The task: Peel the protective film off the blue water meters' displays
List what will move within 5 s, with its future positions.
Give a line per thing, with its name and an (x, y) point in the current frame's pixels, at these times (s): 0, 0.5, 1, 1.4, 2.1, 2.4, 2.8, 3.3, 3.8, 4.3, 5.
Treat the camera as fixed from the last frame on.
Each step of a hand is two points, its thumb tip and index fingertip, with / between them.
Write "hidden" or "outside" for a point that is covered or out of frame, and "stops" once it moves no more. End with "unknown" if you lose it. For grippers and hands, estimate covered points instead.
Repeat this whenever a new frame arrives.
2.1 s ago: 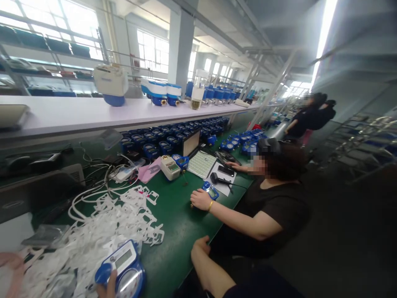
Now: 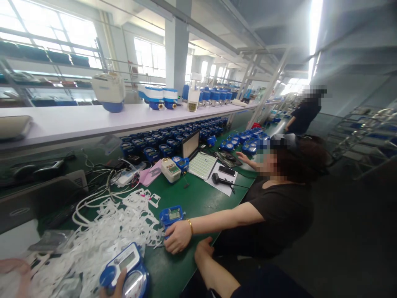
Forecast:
blue water meter: hidden (122, 283) outside outside outside stops
blue water meter: (172, 220) (172, 220) (169, 232) (135, 284) (123, 284) stops
white display faceplate film: hidden hidden hidden hidden hidden hidden (114, 242) (101, 273) outside outside outside
right hand: (167, 240)/(173, 242) (177, 230)/(176, 240) (179, 219)/(178, 218) (144, 268)/(148, 254) (155, 252)/(161, 237) (151, 250)/(155, 236) (148, 244)/(151, 231) (115, 266)/(109, 256) outside outside outside

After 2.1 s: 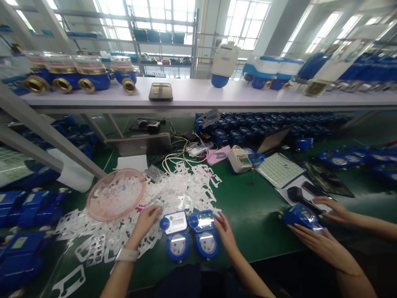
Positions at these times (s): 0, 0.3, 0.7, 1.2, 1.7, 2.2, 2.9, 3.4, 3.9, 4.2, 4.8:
white display faceplate film: hidden hidden (185, 193) (189, 211) (204, 266) (199, 268) (180, 239) (198, 210) (207, 221) stops
left hand: (161, 207)/(163, 209) (182, 200)/(183, 197) (182, 192)/(180, 195) (193, 220)/(188, 198) (206, 249)/(210, 255) (200, 252)/(205, 257) (173, 226)/(183, 226) (186, 234)/(179, 217) (198, 233)/(191, 213) stops
right hand: (215, 220)/(218, 212) (213, 217)/(216, 208) (213, 211)/(215, 203) (198, 213)/(195, 203) (199, 245)/(195, 247) (195, 254)/(188, 251) (189, 249)/(187, 248) (204, 214)/(203, 213) (215, 220)/(217, 224) (213, 218)/(215, 224) (210, 218)/(214, 224)

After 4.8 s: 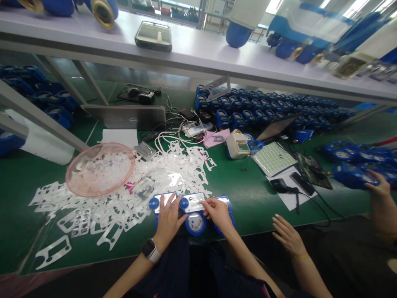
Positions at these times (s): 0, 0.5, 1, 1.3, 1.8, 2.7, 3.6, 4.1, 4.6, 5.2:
blue water meter: (160, 209) (160, 209) (160, 209) (160, 209) (160, 209) (160, 209) (160, 209) (178, 215) (149, 221) (99, 220)
blue water meter: (195, 214) (195, 214) (195, 214) (195, 214) (195, 214) (155, 210) (14, 258) hidden hidden hidden
blue water meter: (222, 213) (222, 213) (222, 213) (222, 213) (222, 213) (222, 213) (222, 213) (213, 222) (204, 221) (175, 217)
white display faceplate film: (195, 203) (195, 203) (195, 202) (194, 202) (194, 202) (164, 203) hidden hidden hidden hidden
white display faceplate film: hidden hidden hidden hidden hidden hidden (221, 188) (219, 217) (205, 228) (181, 224)
left hand: (186, 213)/(183, 198) (186, 213)/(184, 197) (185, 212)/(187, 198) (185, 210)/(187, 197) (187, 212)/(187, 198) (166, 223)/(145, 204) (87, 224)/(96, 218) (172, 216)/(173, 211) (151, 216)/(139, 212) (141, 221)/(135, 206)
right hand: (201, 201)/(204, 206) (201, 201)/(204, 205) (201, 201)/(203, 205) (201, 201)/(203, 206) (200, 209)/(200, 191) (176, 182)/(171, 175) (220, 186)/(218, 179) (227, 208)/(225, 205) (207, 214)/(215, 200) (182, 214)/(184, 200)

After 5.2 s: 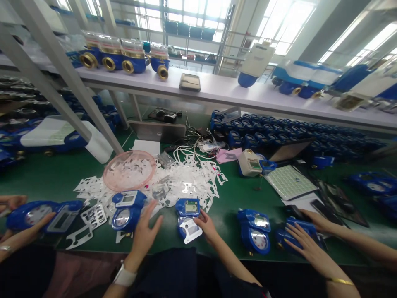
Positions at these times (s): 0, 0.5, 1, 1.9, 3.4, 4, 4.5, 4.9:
blue water meter: (189, 217) (191, 212) (191, 212) (191, 212) (176, 215) (181, 221) stops
white display faceplate film: (192, 230) (203, 228) (199, 241) (190, 237) (200, 193) (185, 209) (181, 208) (181, 208)
left hand: (160, 214)/(157, 201) (198, 235)/(204, 217) (204, 228)/(204, 244) (191, 224)/(196, 238) (171, 210)/(167, 197) (176, 219)/(173, 201) (175, 219)/(171, 202) (173, 216)/(170, 203)

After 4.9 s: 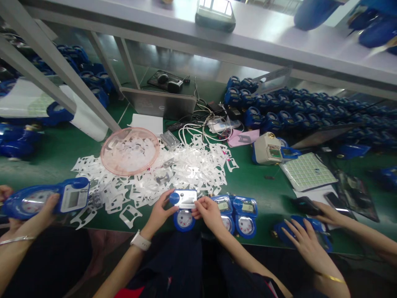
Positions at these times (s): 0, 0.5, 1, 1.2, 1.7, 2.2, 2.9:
blue water meter: (184, 210) (185, 210) (186, 210) (187, 212) (165, 214) (111, 209) outside
blue water meter: (224, 214) (224, 214) (224, 214) (224, 214) (215, 225) (201, 219) (188, 210)
white display faceplate film: (186, 199) (186, 199) (186, 199) (187, 199) (167, 197) hidden hidden
left hand: (178, 206)/(175, 190) (178, 205)/(174, 190) (178, 203)/(174, 190) (179, 203)/(172, 191) (157, 201)/(158, 196) (115, 193)/(110, 186) (169, 164)/(170, 166)
right hand: (194, 200)/(197, 205) (194, 199)/(196, 204) (195, 200)/(195, 204) (194, 202)/(198, 191) (200, 200)/(196, 187) (205, 214)/(199, 190) (194, 213)/(195, 183)

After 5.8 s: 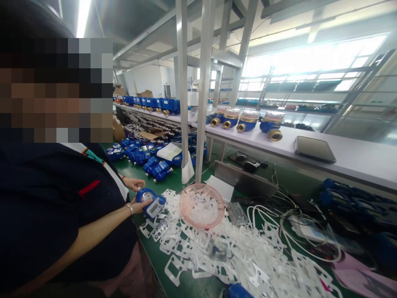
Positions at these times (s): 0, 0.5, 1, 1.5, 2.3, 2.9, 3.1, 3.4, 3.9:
blue water meter: (169, 292) (169, 292) (169, 292) (169, 292) (169, 292) outside stops
white display faceplate film: hidden outside (216, 259) outside outside outside outside stops
left hand: (142, 192)/(149, 202) outside (208, 249)/(218, 247) (238, 279)/(247, 285) outside (237, 286)/(235, 275) outside/(237, 279) outside/(236, 279) outside/(236, 279)

